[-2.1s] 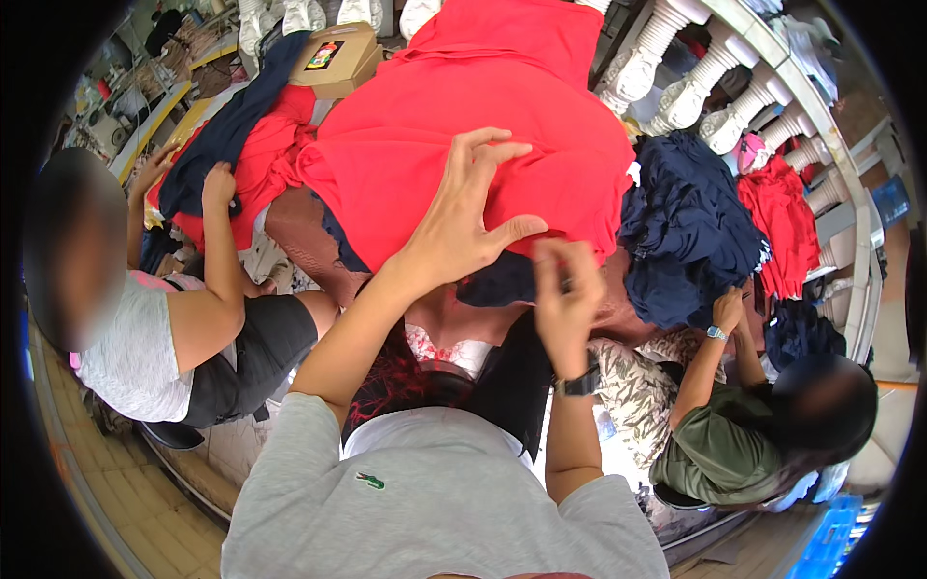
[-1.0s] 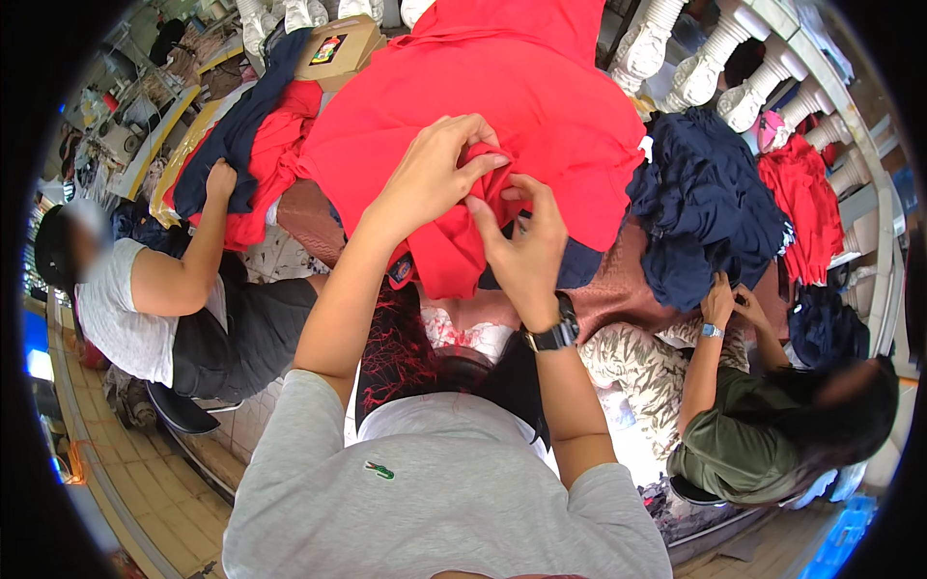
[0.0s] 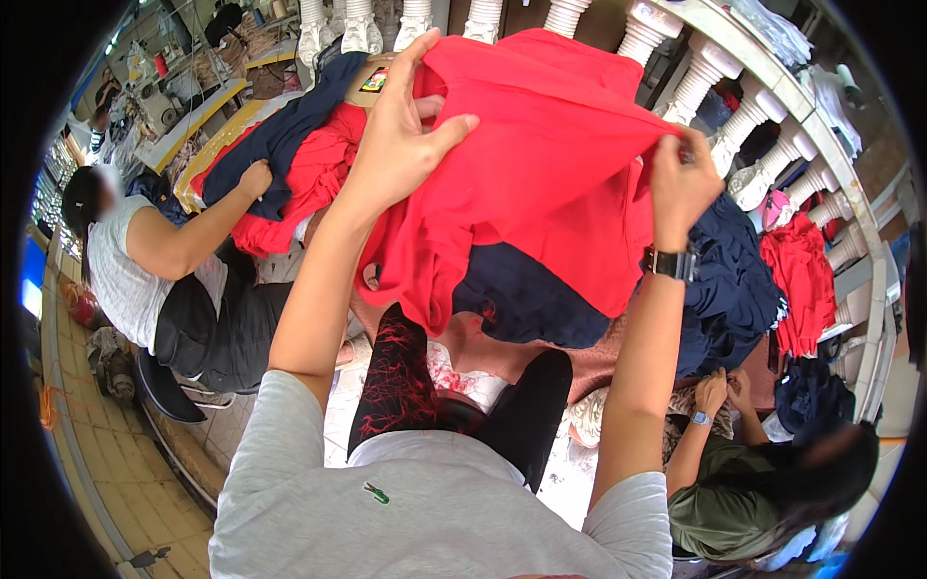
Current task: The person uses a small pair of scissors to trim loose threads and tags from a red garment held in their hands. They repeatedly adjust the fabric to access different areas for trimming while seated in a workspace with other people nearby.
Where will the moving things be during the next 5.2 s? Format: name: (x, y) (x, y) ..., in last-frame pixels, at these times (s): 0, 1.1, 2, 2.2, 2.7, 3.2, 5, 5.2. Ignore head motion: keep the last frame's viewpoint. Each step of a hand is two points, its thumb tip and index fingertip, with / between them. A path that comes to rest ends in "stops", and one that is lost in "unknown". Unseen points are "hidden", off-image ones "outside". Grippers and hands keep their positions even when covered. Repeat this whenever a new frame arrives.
red polo shirt: (514, 159) (511, 212) (501, 212) (498, 214) (503, 214) (501, 216) (491, 210) (490, 212)
small thread snips: (684, 153) (597, 255) (512, 277) (512, 267) (521, 269) (524, 278) (516, 257) (505, 283)
left hand: (473, 119)/(436, 33) (493, 204)/(495, 210) (486, 235)/(483, 238) (487, 235)/(483, 237) (489, 235)/(488, 237) (490, 258)/(487, 264) (474, 260)/(464, 246) (472, 258)/(461, 241)
right hand: (674, 136)/(674, 129) (564, 241)/(573, 226) (520, 245)/(490, 274) (521, 239)/(496, 271) (525, 240)/(513, 275) (530, 244)/(517, 282) (482, 248)/(478, 250) (474, 269)/(472, 265)

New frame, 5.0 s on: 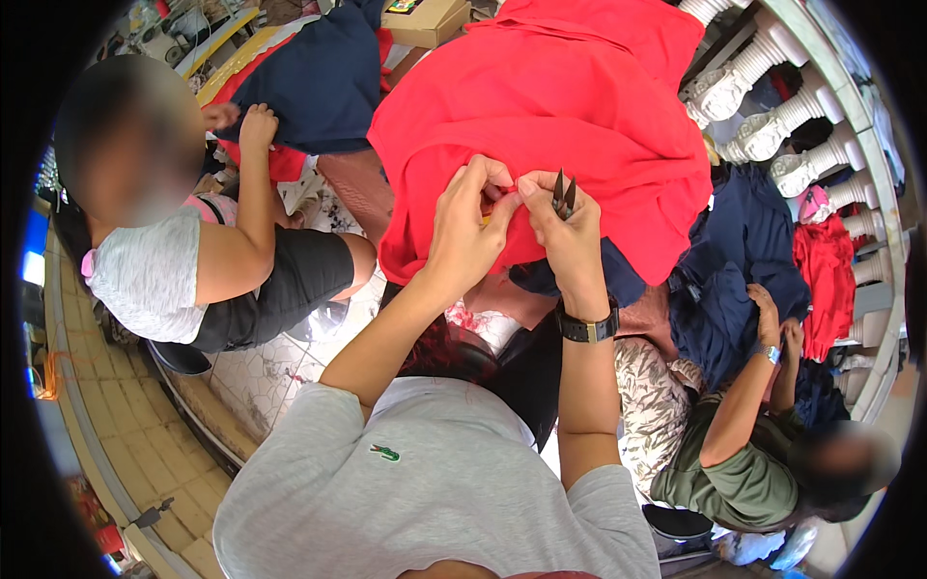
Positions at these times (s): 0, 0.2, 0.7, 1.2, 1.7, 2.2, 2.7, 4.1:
small thread snips: (563, 200) (549, 229) (575, 203) (546, 251) (538, 234) (525, 233) (550, 238) (528, 235)
left hand: (511, 196)/(502, 179) (510, 193)/(500, 172) (518, 192)/(511, 172) (507, 181)/(505, 181) (512, 198)/(510, 168) (508, 194)/(502, 199) (515, 218)/(511, 174) (502, 191)/(497, 190)
right hand: (525, 184)/(518, 186) (516, 208)/(512, 202) (537, 179)/(533, 180) (542, 207)/(525, 228) (549, 205)/(514, 237) (532, 203)/(501, 236) (562, 206)/(530, 240) (542, 204)/(506, 241)

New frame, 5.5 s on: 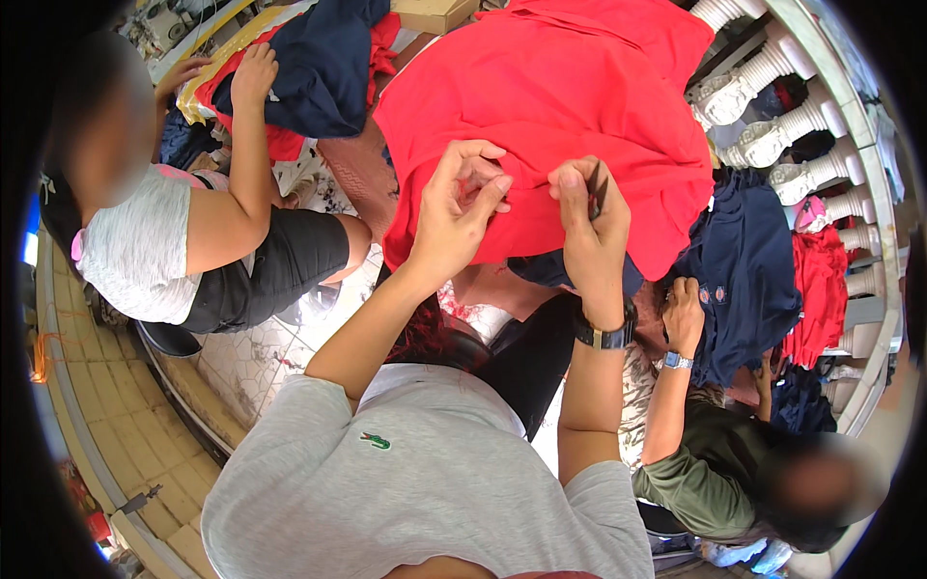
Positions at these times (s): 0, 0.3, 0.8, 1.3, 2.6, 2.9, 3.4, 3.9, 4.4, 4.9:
red polo shirt: (543, 133) (544, 134) (540, 133) (537, 133) (543, 134) (546, 136) (537, 152) (543, 146) (559, 147) (562, 151)
small thread snips: (595, 194) (587, 207) (585, 204) (547, 269) (591, 201) (592, 208) (574, 247) (583, 251) (635, 214) (623, 216)
left hand: (507, 182)/(500, 155) (507, 182)/(502, 151) (509, 182)/(505, 152) (496, 190)/(493, 190) (529, 131)/(530, 138) (534, 185)/(532, 174) (431, 354)/(429, 351) (543, 212)/(541, 204) (575, 169)/(582, 173) (576, 157)/(576, 167)
right hand: (556, 177)/(551, 186) (538, 188)/(544, 181) (551, 178)/(564, 179) (498, 245)/(524, 232) (564, 167)/(563, 167) (555, 187)/(562, 178) (539, 239)/(551, 208) (559, 224)/(567, 209) (611, 193)/(604, 199) (612, 211)/(621, 200)

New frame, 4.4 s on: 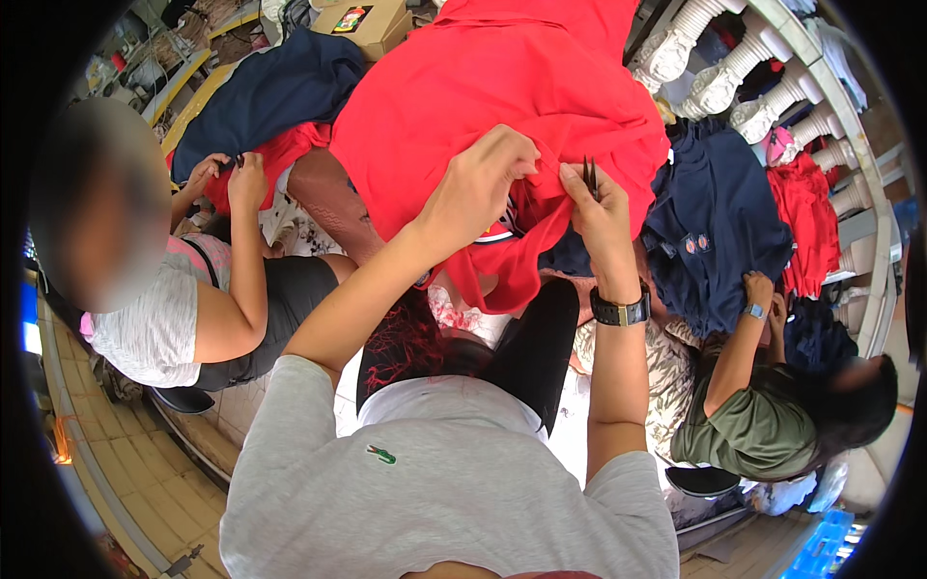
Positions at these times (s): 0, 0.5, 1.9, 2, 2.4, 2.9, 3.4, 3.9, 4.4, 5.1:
small thread snips: (591, 182) (574, 184) (576, 216) (579, 216) (583, 205) (579, 200) (565, 222) (552, 220) (525, 208) (526, 202)
left hand: (520, 153)/(527, 156) (519, 142)/(521, 152) (531, 176)/(532, 159) (529, 166)/(531, 158) (525, 173)/(524, 157) (514, 172)/(530, 153) (500, 183)/(499, 171) (503, 177)/(504, 184) (504, 186)/(506, 191) (503, 191)/(503, 194)
right hand: (563, 168)/(559, 176) (562, 182)/(569, 171) (549, 202)/(546, 180) (549, 199)/(550, 180) (544, 188)/(550, 175) (546, 181)/(548, 171) (537, 199)/(545, 180) (531, 204)/(538, 175) (539, 203)/(522, 234) (532, 199)/(530, 233)

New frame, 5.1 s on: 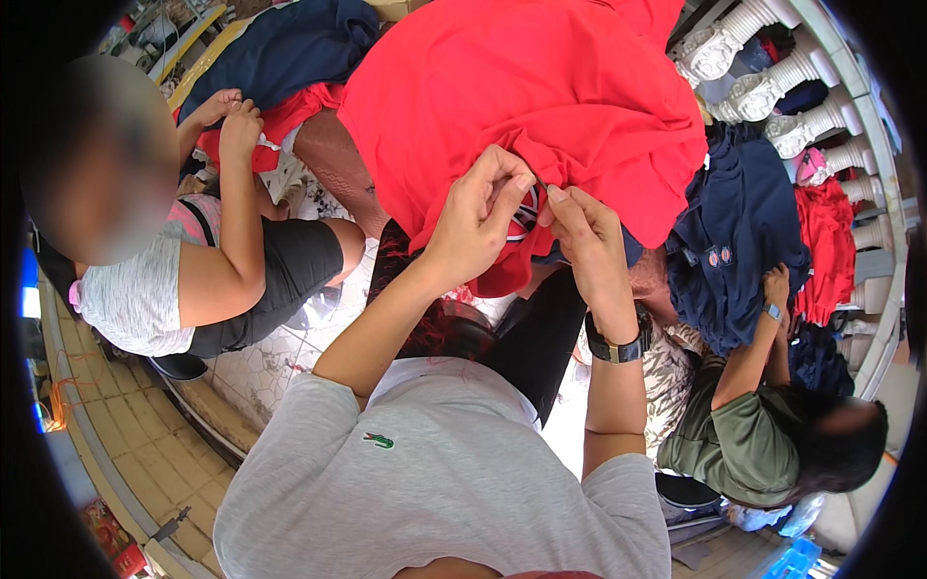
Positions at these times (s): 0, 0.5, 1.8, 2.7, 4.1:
small thread snips: (547, 194) (546, 184) (615, 175) (589, 185) (597, 214)
left hand: (523, 179)/(522, 182) (528, 187)/(530, 188) (551, 169)/(555, 148) (540, 160)/(543, 155) (515, 184)/(514, 153)
right hand: (554, 193)/(547, 228) (554, 185)/(553, 225) (592, 159)/(573, 170) (551, 162)/(566, 148) (567, 191)/(581, 166)

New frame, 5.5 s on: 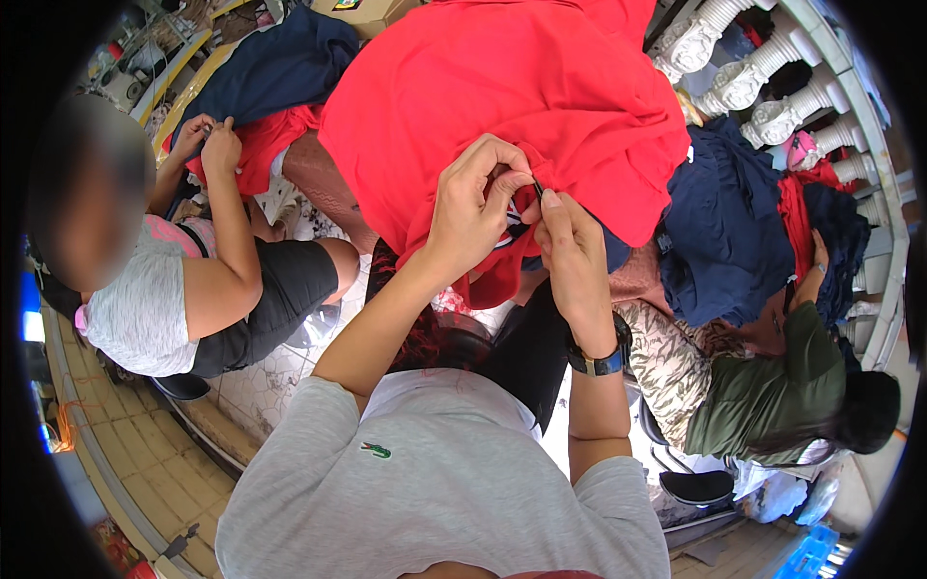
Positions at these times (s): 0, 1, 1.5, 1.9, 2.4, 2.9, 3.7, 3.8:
red polo shirt: (507, 127) (502, 120) (517, 108) (541, 109) (542, 115) (550, 134) (500, 139) (499, 139)
small thread snips: (539, 194) (561, 233) (611, 171) (589, 193) (638, 180) (619, 205) (472, 275) (484, 281)
left hand: (524, 170)/(518, 173) (501, 165)/(509, 146) (519, 108)/(515, 86) (541, 144)/(536, 159) (525, 173)/(529, 134) (430, 100)/(439, 79) (456, 76)/(454, 64) (454, 67)/(456, 55)
right hand: (551, 196)/(530, 225) (542, 208)/(560, 191) (580, 160)/(571, 158) (566, 171)/(561, 167) (612, 163)/(603, 154) (587, 199)/(596, 188) (449, 272)/(463, 258) (451, 275)/(462, 270)

